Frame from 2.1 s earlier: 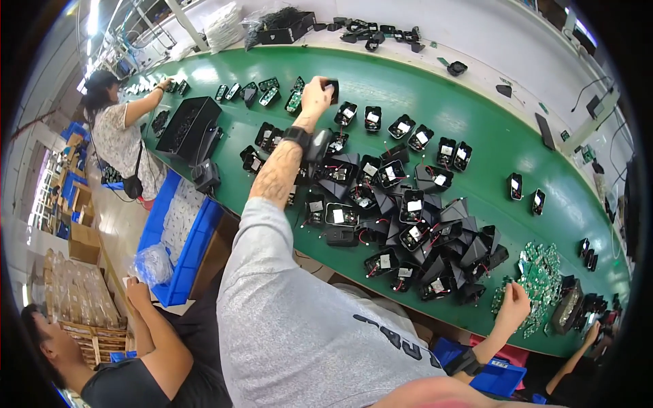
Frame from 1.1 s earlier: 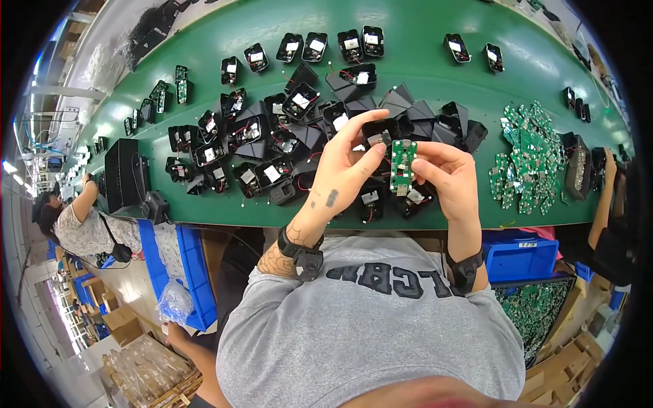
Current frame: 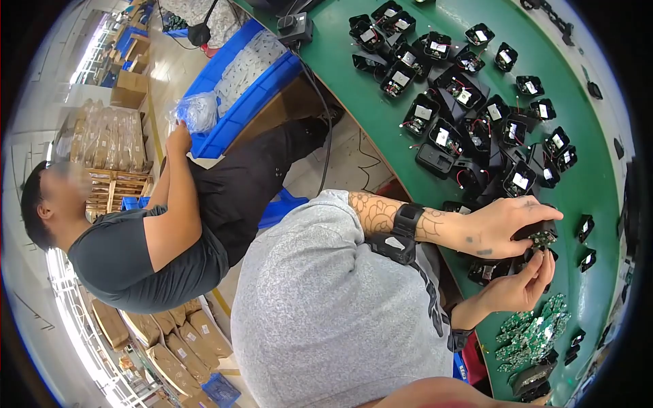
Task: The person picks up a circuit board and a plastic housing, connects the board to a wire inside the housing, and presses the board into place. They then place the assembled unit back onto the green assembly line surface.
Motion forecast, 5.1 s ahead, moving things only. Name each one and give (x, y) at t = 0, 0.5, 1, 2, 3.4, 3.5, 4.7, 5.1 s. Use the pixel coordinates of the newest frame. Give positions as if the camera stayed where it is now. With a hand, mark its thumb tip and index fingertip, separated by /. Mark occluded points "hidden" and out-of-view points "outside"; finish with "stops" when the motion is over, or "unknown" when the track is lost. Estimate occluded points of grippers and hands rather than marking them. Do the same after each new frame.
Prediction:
black plastic housing: (535, 233) (527, 220) (521, 230) (523, 239) (524, 252) (525, 252) (520, 257) (522, 258)
green circuit board: (543, 239) (523, 228) (521, 249) (521, 257) (519, 269) (519, 270) (518, 260) (522, 258)
left hand: (527, 248)/(557, 216) (513, 226)/(539, 197) (510, 239)/(541, 224) (507, 243)/(539, 253) (511, 267)/(544, 241) (511, 267)/(544, 241) (508, 268)/(538, 243) (510, 267)/(537, 243)
right hand: (539, 255)/(547, 252) (522, 240)/(525, 238) (516, 252)/(512, 250) (513, 252)/(516, 252) (516, 274)/(520, 272) (516, 275)/(520, 273) (507, 271)/(525, 267) (518, 275)/(539, 265)

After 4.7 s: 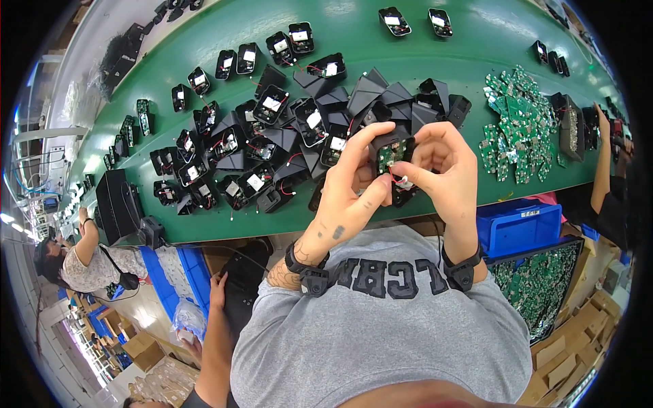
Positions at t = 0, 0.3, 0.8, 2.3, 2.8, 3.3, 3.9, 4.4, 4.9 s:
black plastic housing: (390, 151) (388, 152) (373, 145) (378, 152) (393, 157) (393, 159) (396, 159) (391, 159) (387, 149)
left hand: (388, 178)/(379, 123) (388, 175)/(380, 125) (381, 166)/(362, 124) (387, 174)/(378, 133) (390, 180)/(390, 140) (393, 182)/(391, 140) (392, 181)/(394, 142) (389, 182)/(389, 141) (390, 178)/(371, 123)
right hand: (399, 172)/(408, 144) (404, 165)/(408, 128) (391, 172)/(389, 163) (391, 170)/(395, 163) (401, 178)/(402, 167) (403, 180)/(406, 170) (404, 181)/(407, 171) (401, 180)/(401, 165) (409, 171)/(412, 161)

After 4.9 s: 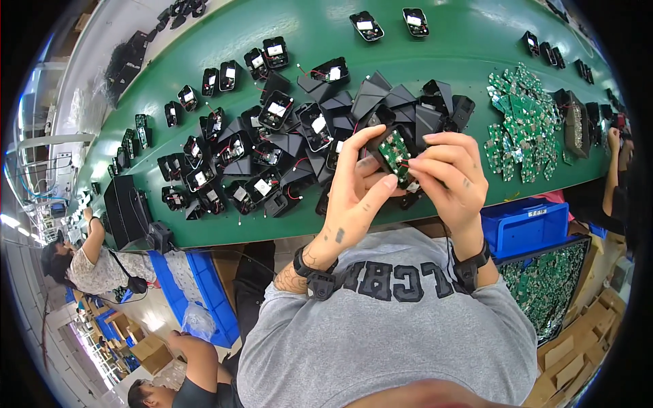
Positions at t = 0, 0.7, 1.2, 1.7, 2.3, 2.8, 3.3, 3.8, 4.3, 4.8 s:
black plastic housing: (393, 151) (380, 156) (396, 159) (431, 212) (465, 162) (439, 109) (293, 25) (274, 36) stops
green circuit board: (396, 156) (396, 158) (403, 163) (430, 212) (465, 162) (438, 108) (296, 24) (274, 35) stops
black plastic housing: (172, 114) (172, 114) (172, 114) (172, 114) (172, 114) (172, 114) (172, 114) (172, 114) (141, 113) (331, 112)
green circuit board: hidden hidden hidden hidden hidden hidden hidden hidden (482, 71) (432, 120)
left hand: (395, 181)/(375, 126) (401, 181)/(372, 145) (400, 192)/(377, 138) (404, 211)/(414, 154) (446, 175)/(450, 133) (428, 126)/(435, 90) (310, 28)/(297, 20) (156, 103)/(153, 103) (148, 118)/(143, 112) (343, 112)/(318, 76)
right hand: (414, 173)/(416, 164) (402, 163)/(405, 156) (418, 170)/(425, 159) (422, 189)/(412, 156) (450, 164)/(440, 132) (440, 117)/(434, 87) (495, 90)/(504, 81) (494, 93)/(499, 81) (486, 84)/(492, 77) (428, 126)/(418, 118)

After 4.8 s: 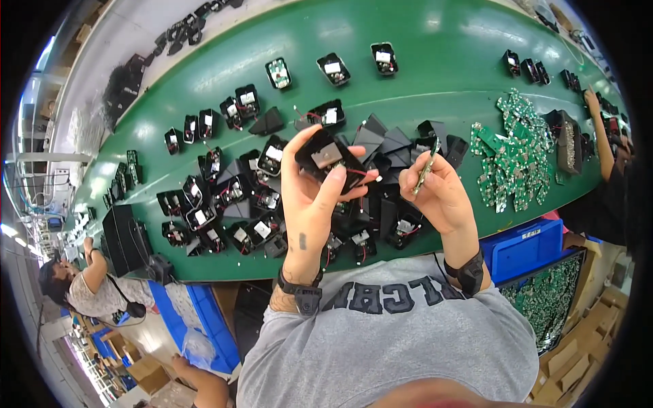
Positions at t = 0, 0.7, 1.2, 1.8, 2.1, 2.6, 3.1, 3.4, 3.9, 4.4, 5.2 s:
black plastic housing: (330, 161) (362, 162) (370, 166) (366, 178) (365, 183) (376, 192) (381, 198) (384, 200) (385, 197) (379, 202) (355, 197)
green circuit board: (426, 166) (384, 169) (398, 167) (397, 173) (397, 173) (402, 171) (406, 175) (408, 178) (401, 175) (400, 178) (387, 183)
left hand: (342, 166)/(317, 127) (378, 185)/(352, 136) (397, 190)/(364, 139) (391, 189)/(358, 148) (394, 191)/(359, 154) (384, 190)/(361, 166) (383, 196)/(374, 175) (381, 199)/(382, 176) (380, 200)/(384, 176) (387, 200)/(379, 180) (383, 198)/(350, 166)
right hand: (423, 173)/(414, 164) (398, 183)/(400, 164) (400, 193)/(402, 178) (394, 211)/(396, 199) (406, 192)/(410, 178) (396, 198)/(399, 188) (398, 195)/(398, 192) (396, 197)/(396, 195) (398, 192)/(398, 186) (401, 192)/(397, 189) (393, 195)/(394, 167)

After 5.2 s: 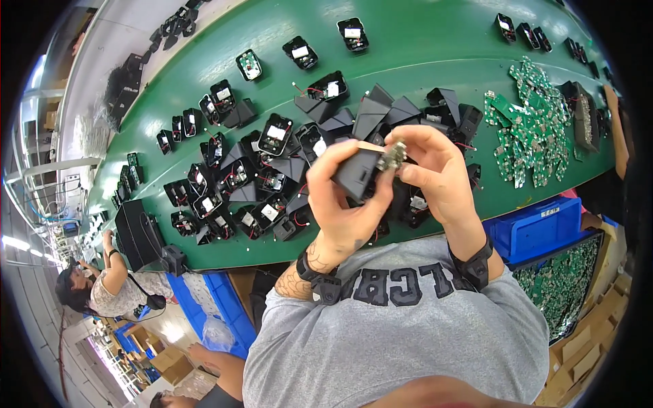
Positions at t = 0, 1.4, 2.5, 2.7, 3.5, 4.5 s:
black plastic housing: (359, 173) (396, 142) (398, 150) (386, 118) hidden (395, 43)
green circuit board: (393, 157) (400, 157) (392, 159) (393, 120) hidden (395, 41)
black plastic housing: (191, 122) (191, 122) (191, 122) (191, 122) (191, 122) (142, 210)
black plastic housing: (210, 109) (210, 109) (210, 109) (210, 109) (210, 109) (143, 192)
black plastic housing: (222, 96) (222, 96) (222, 96) (222, 96) (222, 96) (150, 186)
left hand: (390, 173)/(348, 140) (389, 170)/(386, 111) (390, 161)/(391, 116) (392, 169)/(357, 96) (184, 122)/(177, 116) (207, 127)/(205, 119)
right hand: (400, 169)/(400, 139) (413, 163)/(422, 146) (401, 161)/(404, 120) (409, 110)/(400, 79) (300, 44)/(292, 3) (437, 115)/(412, 86)

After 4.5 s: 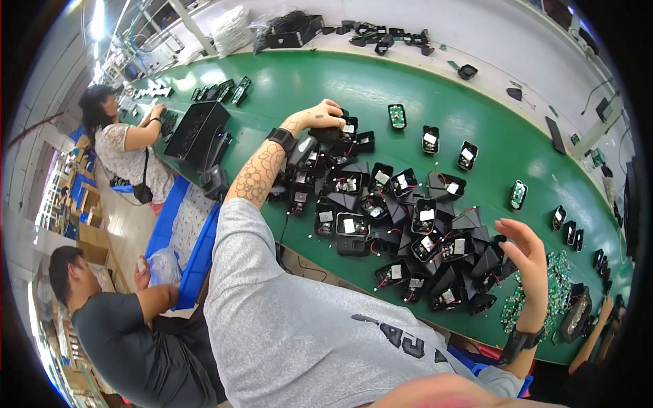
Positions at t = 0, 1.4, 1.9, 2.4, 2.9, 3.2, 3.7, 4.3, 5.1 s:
left hand: (343, 128)/(341, 120) (243, 170)/(226, 163) (327, 213)/(338, 191) (465, 323)/(481, 301) (465, 333)/(491, 310) (462, 331)/(488, 316) (458, 318)/(466, 304) (372, 118)/(360, 114) (407, 126)/(395, 123)
right hand: (505, 247)/(502, 223) (536, 274)/(529, 259) (493, 268)/(482, 287) (479, 310)/(465, 327) (471, 318)/(463, 333) (471, 309)/(478, 329) (441, 293)/(445, 313) (551, 311)/(539, 321) (547, 309)/(541, 306)

